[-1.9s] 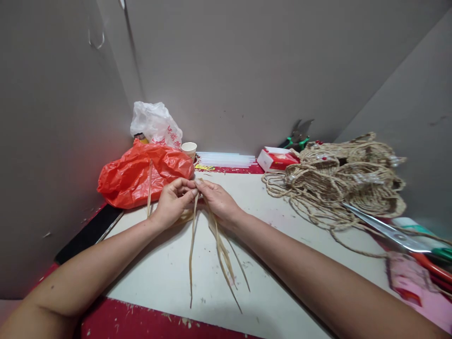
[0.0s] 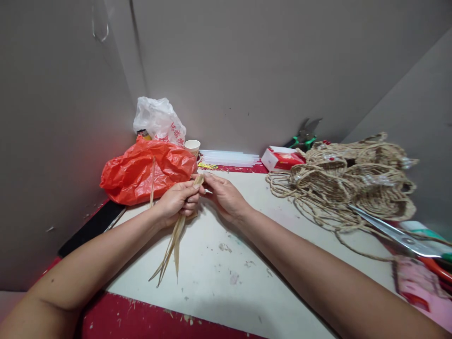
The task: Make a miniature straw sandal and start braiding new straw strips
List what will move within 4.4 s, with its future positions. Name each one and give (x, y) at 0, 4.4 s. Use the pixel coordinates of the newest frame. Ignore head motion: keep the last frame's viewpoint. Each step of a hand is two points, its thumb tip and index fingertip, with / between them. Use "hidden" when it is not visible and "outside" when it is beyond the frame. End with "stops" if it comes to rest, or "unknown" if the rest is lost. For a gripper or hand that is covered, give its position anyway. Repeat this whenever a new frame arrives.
bundle of tan straw strips: (180, 224) (177, 212)
left hand: (203, 185)/(202, 193) (192, 184)/(194, 189)
right hand: (203, 173)/(204, 190) (171, 228)/(172, 234)

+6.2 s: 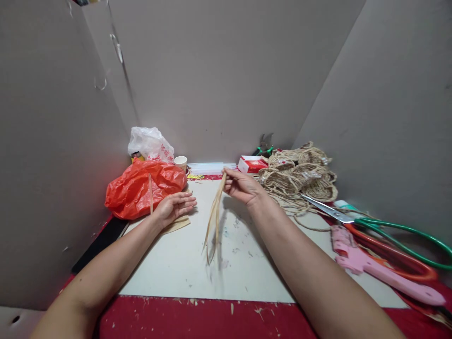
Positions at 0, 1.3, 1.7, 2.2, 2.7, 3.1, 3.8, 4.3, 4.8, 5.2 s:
bundle of tan straw strips: (216, 205) (194, 225) (194, 230) (196, 234) (191, 231) (170, 237) (170, 229) (169, 226) stops
left hand: (187, 200)/(190, 195) (189, 195)/(189, 186) (183, 191)/(187, 186) (184, 191)/(190, 185) (195, 201)/(196, 200) (198, 203)/(194, 210) (181, 193)/(181, 197) stops
right hand: (221, 167)/(224, 174) (191, 196)/(194, 200) (191, 196)/(194, 200) (195, 199)/(195, 200) (191, 193)/(193, 194) (189, 198)/(189, 199) (205, 214)/(206, 213) (233, 203)/(237, 215) outside/(139, 314) outside/(215, 316)

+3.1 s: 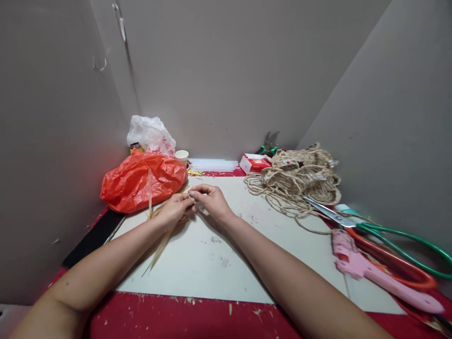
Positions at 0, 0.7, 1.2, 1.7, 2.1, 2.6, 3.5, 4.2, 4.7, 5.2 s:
bundle of tan straw strips: (168, 234) (167, 225) (167, 221) (167, 220) (169, 219) (169, 218) (166, 221) (166, 226) stops
left hand: (199, 199)/(194, 207) (181, 188)/(181, 192) (180, 189)/(180, 193) (181, 189)/(182, 193) (182, 189)/(183, 193) (183, 190)/(183, 194) (183, 189)/(183, 193) (183, 190)/(183, 197) stops
right hand: (190, 194)/(190, 194) (204, 210)/(206, 210) (236, 201)/(240, 213) outside/(133, 314) outside/(212, 316) outside unknown

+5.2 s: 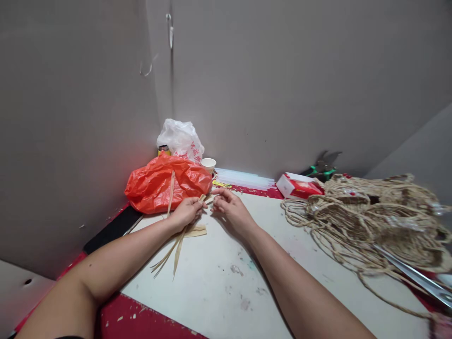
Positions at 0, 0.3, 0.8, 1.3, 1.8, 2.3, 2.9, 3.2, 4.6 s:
right hand: (213, 202)/(212, 194) (219, 197)/(219, 191) (223, 197)/(222, 192) (214, 197)/(215, 190) (217, 196)/(218, 191) (220, 196)/(221, 192) (221, 196)/(223, 192) (221, 195)/(225, 191) (217, 196)/(223, 194)

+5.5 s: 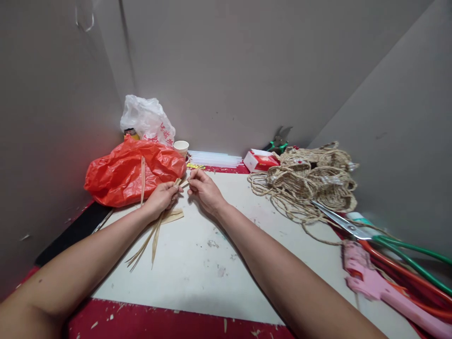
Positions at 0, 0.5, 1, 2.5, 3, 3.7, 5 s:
right hand: (188, 182)/(192, 179) (189, 181)/(195, 178) (197, 179)/(202, 173) (181, 182)/(190, 194) (181, 182)/(182, 198) (180, 179)/(181, 198) (186, 174)/(191, 183)

